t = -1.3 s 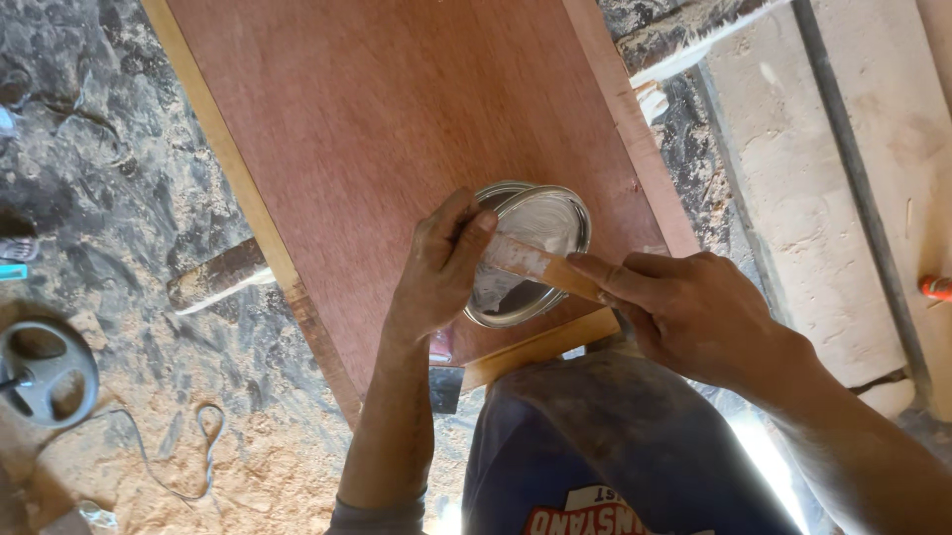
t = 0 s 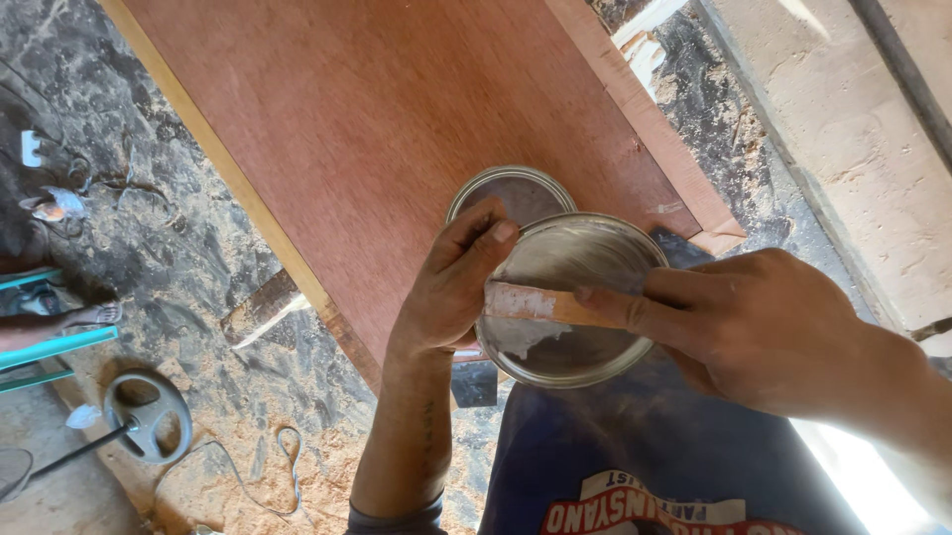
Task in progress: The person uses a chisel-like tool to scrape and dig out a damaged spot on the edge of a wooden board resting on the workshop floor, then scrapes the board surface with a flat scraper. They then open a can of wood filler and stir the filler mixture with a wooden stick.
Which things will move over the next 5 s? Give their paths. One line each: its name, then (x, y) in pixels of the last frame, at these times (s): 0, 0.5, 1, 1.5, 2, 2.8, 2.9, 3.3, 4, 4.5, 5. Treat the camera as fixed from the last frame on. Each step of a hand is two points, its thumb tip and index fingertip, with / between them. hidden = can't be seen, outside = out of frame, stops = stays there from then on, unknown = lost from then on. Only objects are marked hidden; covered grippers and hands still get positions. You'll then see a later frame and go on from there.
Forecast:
round metal can lid: (571, 300) (579, 304) (589, 286) (583, 257) (580, 226) (609, 248) (602, 248) (623, 271) (643, 293) (641, 318) (616, 304)
flat wooden stirring stick: (573, 308) (606, 313) (603, 348) (610, 335) (637, 302) (646, 284) (666, 269) (710, 256) (685, 279) (658, 314) (673, 349)
left hand: (509, 225)/(499, 254) (519, 222)/(503, 247) (513, 214)/(502, 243) (493, 199)/(496, 226) (490, 237)/(496, 266) (498, 257)/(513, 267) (494, 256)/(509, 266) (537, 278)/(529, 295) (568, 279)/(550, 299) (573, 271)/(553, 297) (555, 242)/(531, 270)
right hand: (662, 343)/(580, 288) (678, 345)/(622, 296) (707, 391)/(616, 333) (683, 370)/(634, 323) (702, 366)/(672, 298) (716, 351)/(688, 279) (736, 340)/(711, 275) (761, 316)/(745, 263) (742, 335)/(727, 291) (730, 365)/(689, 316) (745, 401)/(703, 352)

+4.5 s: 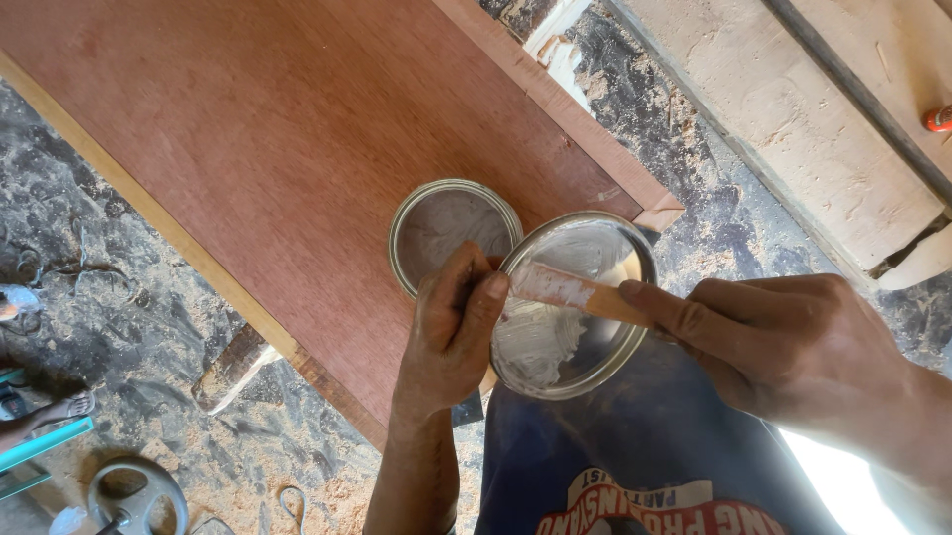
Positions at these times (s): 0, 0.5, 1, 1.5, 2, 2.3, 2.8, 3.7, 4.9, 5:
round metal can lid: (571, 306) (547, 296) (553, 288) (486, 286) (454, 381) (510, 332) stops
flat wooden stirring stick: (598, 299) (620, 330) (586, 321) (621, 321) (731, 297) (749, 293) (760, 331) (718, 329) (868, 416) (888, 425)
black flat scraper with filler blob: (649, 238) (649, 238) (649, 238) (649, 238) (649, 238) (649, 238) (649, 238) (653, 265) (941, 438) (934, 438)
left hand: (501, 272)/(489, 301) (480, 248)/(464, 278) (493, 243)/(485, 269) (398, 259)/(406, 283) (389, 370)/(399, 382) (459, 327)/(462, 316) (486, 330)/(483, 337) (613, 294)/(604, 231) (758, 413)/(811, 304) (760, 419)/(810, 307)
right hand: (673, 335)/(626, 296) (695, 367)/(647, 328) (651, 351)/(606, 306) (691, 339)/(653, 313) (743, 310)/(736, 295) (757, 308)/(750, 294) (763, 342)/(759, 334) (718, 354)/(720, 332) (854, 449)/(896, 423) (863, 453)/(911, 427)

